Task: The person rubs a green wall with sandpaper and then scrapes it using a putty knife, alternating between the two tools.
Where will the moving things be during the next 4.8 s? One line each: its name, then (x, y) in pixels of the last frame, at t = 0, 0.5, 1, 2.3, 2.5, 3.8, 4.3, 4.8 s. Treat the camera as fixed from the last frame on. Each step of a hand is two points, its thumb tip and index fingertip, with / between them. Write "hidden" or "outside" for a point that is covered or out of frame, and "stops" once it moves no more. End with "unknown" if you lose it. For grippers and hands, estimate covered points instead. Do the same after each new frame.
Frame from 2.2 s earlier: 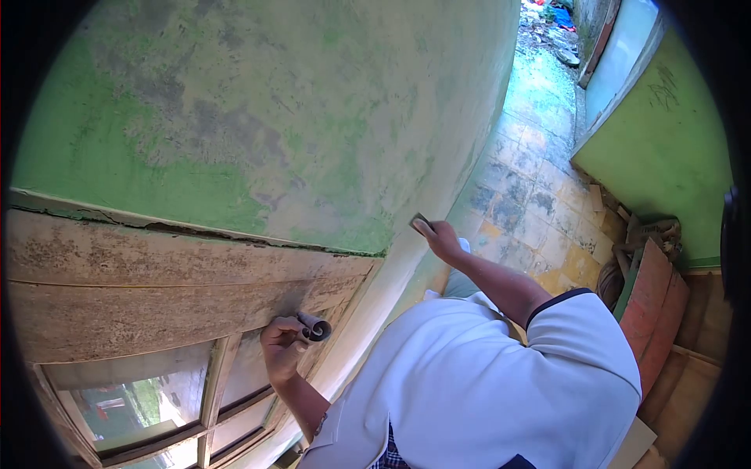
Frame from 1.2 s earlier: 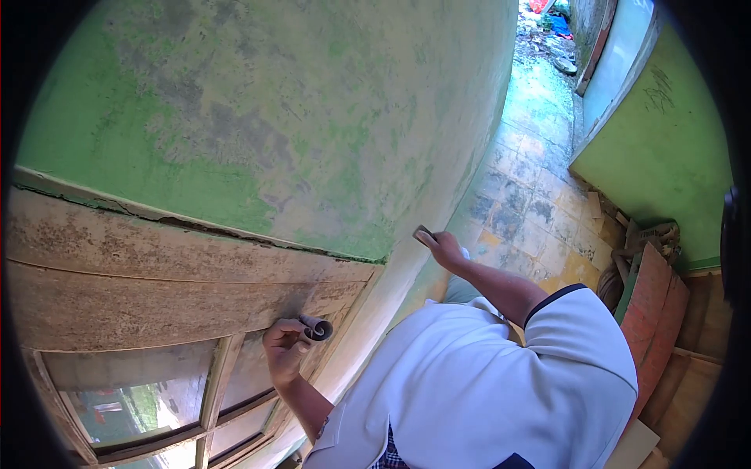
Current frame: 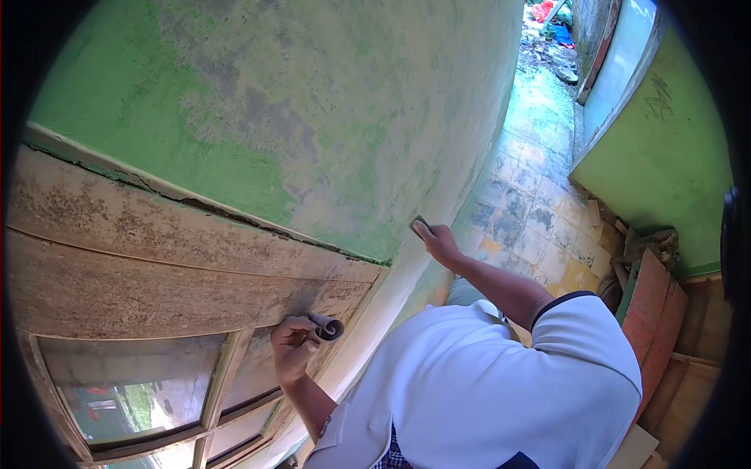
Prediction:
metal putty knife with dark handle: (429, 234) (430, 234) (432, 241) (438, 270) (441, 272) (476, 191) (492, 176) (466, 141)
rolled gray sandpaper: (327, 327) (326, 327) (327, 328) (326, 329) (326, 329) (377, 274) (418, 261) (433, 266)
left hand: (317, 345)/(312, 326) (315, 346)/(310, 327) (316, 348)/(312, 327) (315, 349)/(311, 328) (315, 349)/(311, 328) (386, 291)/(368, 279) (433, 277)/(403, 269) (448, 280)/(420, 274)
right hand: (418, 224)/(429, 246) (417, 225)/(430, 244) (419, 233)/(432, 252) (425, 249)/(433, 266) (431, 254)/(435, 269) (469, 182)/(472, 200) (484, 171)/(488, 184) (453, 129)/(465, 151)

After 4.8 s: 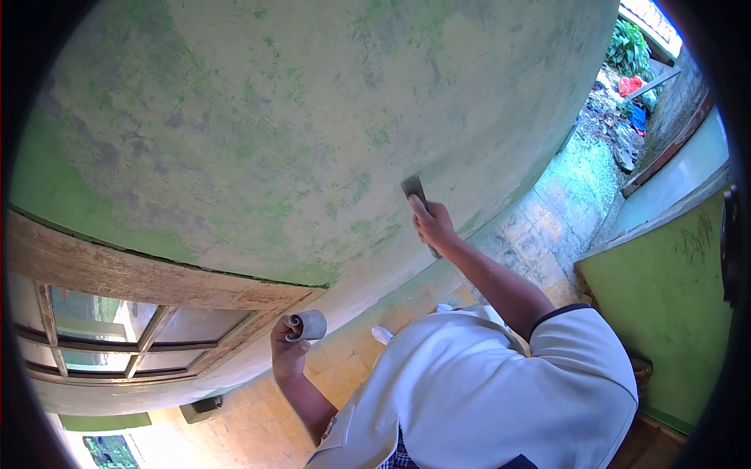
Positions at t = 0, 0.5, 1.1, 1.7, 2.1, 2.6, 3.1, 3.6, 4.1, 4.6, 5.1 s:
metal putty knife with dark handle: (422, 216) (430, 218) (440, 241) (434, 223) (440, 251) (440, 236) (430, 211) (426, 200) (437, 217) (391, 215) (392, 216)
rolled gray sandpaper: (306, 326) (311, 329) (316, 328) (319, 326) (321, 326) (314, 327) (306, 325) (309, 326) (321, 323) (320, 319) (296, 299)
left hand: (310, 343)/(295, 326) (315, 344)/(300, 331) (320, 343)/(306, 332) (321, 342)/(309, 330) (324, 340)/(310, 332) (315, 340)/(303, 332) (305, 337)/(295, 327) (309, 340)/(300, 329) (323, 337)/(310, 328) (323, 332)/(310, 325) (301, 313)/(291, 304)
right hand: (413, 199)/(419, 224) (420, 199)/(429, 226) (430, 223)/(439, 249) (422, 207)/(434, 233) (428, 229)/(440, 254) (427, 222)/(438, 245) (419, 201)/(432, 228) (417, 189)/(427, 218) (426, 196)/(435, 223) (383, 209)/(396, 232) (382, 199)/(388, 220)

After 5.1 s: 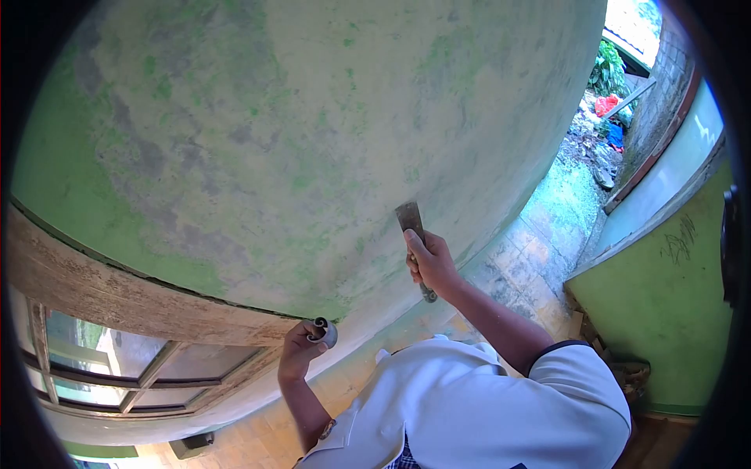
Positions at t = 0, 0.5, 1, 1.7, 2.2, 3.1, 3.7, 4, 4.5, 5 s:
metal putty knife with dark handle: (418, 249) (366, 298) (339, 307) (306, 306) (306, 314) (318, 328) (273, 306) (297, 298) (297, 297) (219, 309)
rolled gray sandpaper: (323, 333) (305, 328) (300, 337) (308, 341) (303, 344) (302, 345) (303, 347) (303, 352) (301, 353) (326, 359)
left hand: (328, 347)/(317, 337) (306, 346)/(310, 327) (292, 356)/(305, 335) (304, 358)/(305, 347) (300, 360)/(302, 350) (298, 359)/(300, 349) (297, 359)/(308, 349) (299, 359)/(310, 349) (297, 363)/(306, 355) (319, 371)/(330, 362)
right hand: (409, 233)/(413, 253) (359, 288)/(358, 303) (333, 290)/(327, 293) (299, 289)/(300, 302) (300, 291)/(306, 313) (308, 298)/(317, 324) (252, 275)/(273, 304) (277, 264)/(294, 294) (282, 274)/(298, 309) (201, 291)/(225, 320)

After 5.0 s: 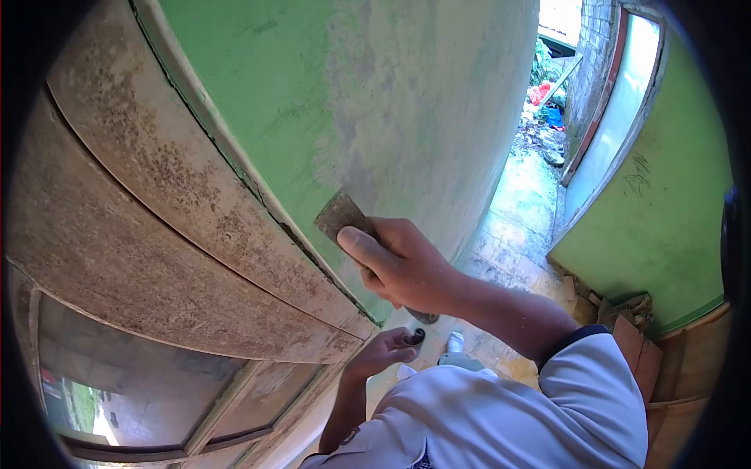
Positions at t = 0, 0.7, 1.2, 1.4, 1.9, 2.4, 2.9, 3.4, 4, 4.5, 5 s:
metal putty knife with dark handle: (375, 254) (491, 360) (555, 400) (570, 393) (569, 378) (553, 343) (525, 298) (487, 237) (480, 213) (488, 229) (481, 198)
rolled gray sandpaper: (413, 340) (441, 401) (536, 406) (553, 401) (556, 389) (534, 355) (509, 316) (496, 304) stops
left hand: (413, 352)/(415, 343) (446, 378)/(439, 400) (547, 384)/(541, 395) (562, 383)/(556, 391) (566, 371)/(555, 385) (539, 330)/(530, 350) (502, 296)/(505, 314) (481, 292)/(490, 300) stops
right hand: (354, 236)/(374, 273) (477, 334)/(480, 353) (561, 417)/(552, 407) (585, 404)/(575, 392) (576, 388)/(569, 385) (550, 345)/(552, 352) (524, 304)/(531, 309) (477, 226)/(482, 240) (469, 201)/(475, 217) (473, 217)/(481, 231) (471, 188)/(478, 204)

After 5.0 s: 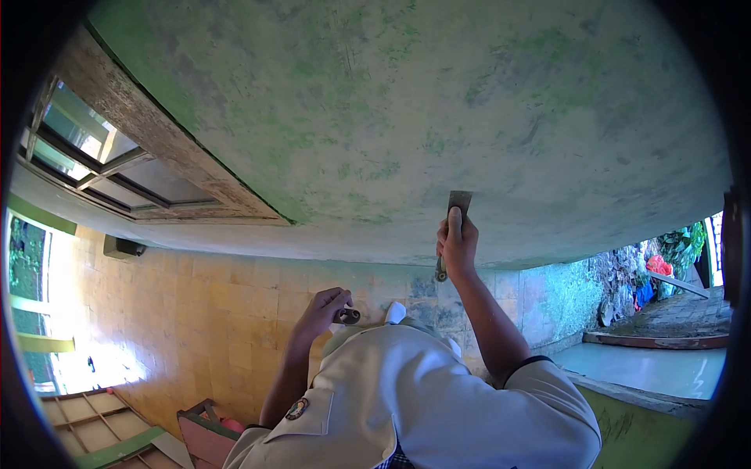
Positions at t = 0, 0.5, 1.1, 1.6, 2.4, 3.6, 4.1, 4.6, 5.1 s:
metal putty knife with dark handle: (453, 232) (460, 247) (456, 234) (458, 234) (438, 235) (386, 277) (379, 272) (381, 259) (375, 234)
rolled gray sandpaper: (347, 314) (345, 316) (335, 314) (340, 313) (343, 320) (253, 327) (245, 325) stops
left hand: (347, 293)/(350, 306) (345, 293)/(348, 308) (335, 291)/(338, 305) (340, 290)/(343, 304) (344, 301)/(346, 310) (253, 311)/(259, 318) (246, 309)/(250, 318) stops
right hand: (454, 213)/(445, 234) (465, 223)/(453, 244) (462, 211)/(449, 233) (467, 204)/(452, 226) (445, 207)/(426, 229) (389, 254)/(384, 276) (381, 247)/(378, 268) (385, 228)/(381, 252) (379, 209)/(373, 235)

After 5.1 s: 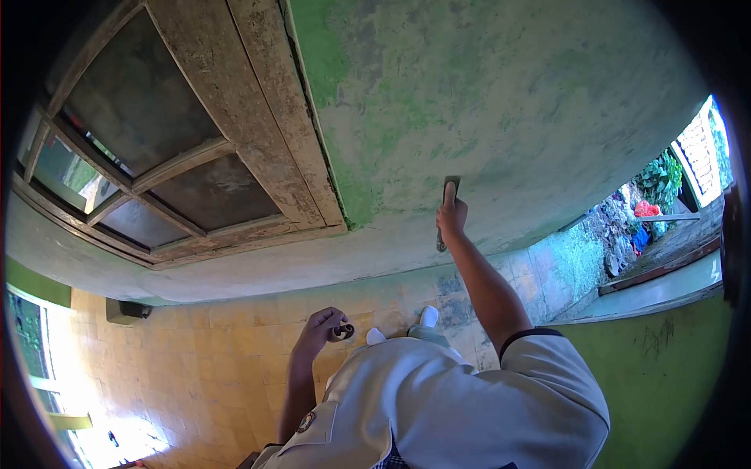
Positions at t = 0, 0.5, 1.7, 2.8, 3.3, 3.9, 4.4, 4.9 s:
metal putty knife with dark handle: (447, 211) (448, 214) (443, 312) (501, 289) (516, 287) (525, 301) (524, 257) (532, 251)
rolled gray sandpaper: (341, 332) (340, 335) (373, 307) (452, 279) (479, 285) (475, 290) (484, 293) (486, 296)
left hand: (340, 314)/(345, 321) (338, 317)/(343, 325) (380, 313)/(372, 308) (454, 284)/(453, 266) (480, 289)/(477, 277) (477, 295)/(472, 283) (485, 299)/(480, 289) (488, 301)/(484, 292)
right hand: (448, 188)/(444, 214) (452, 187)/(447, 214) (437, 303)/(437, 314) (498, 279)/(495, 289) (512, 278)/(510, 287) (521, 288)/(520, 305) (524, 242)/(518, 256) (533, 235)/(528, 249)

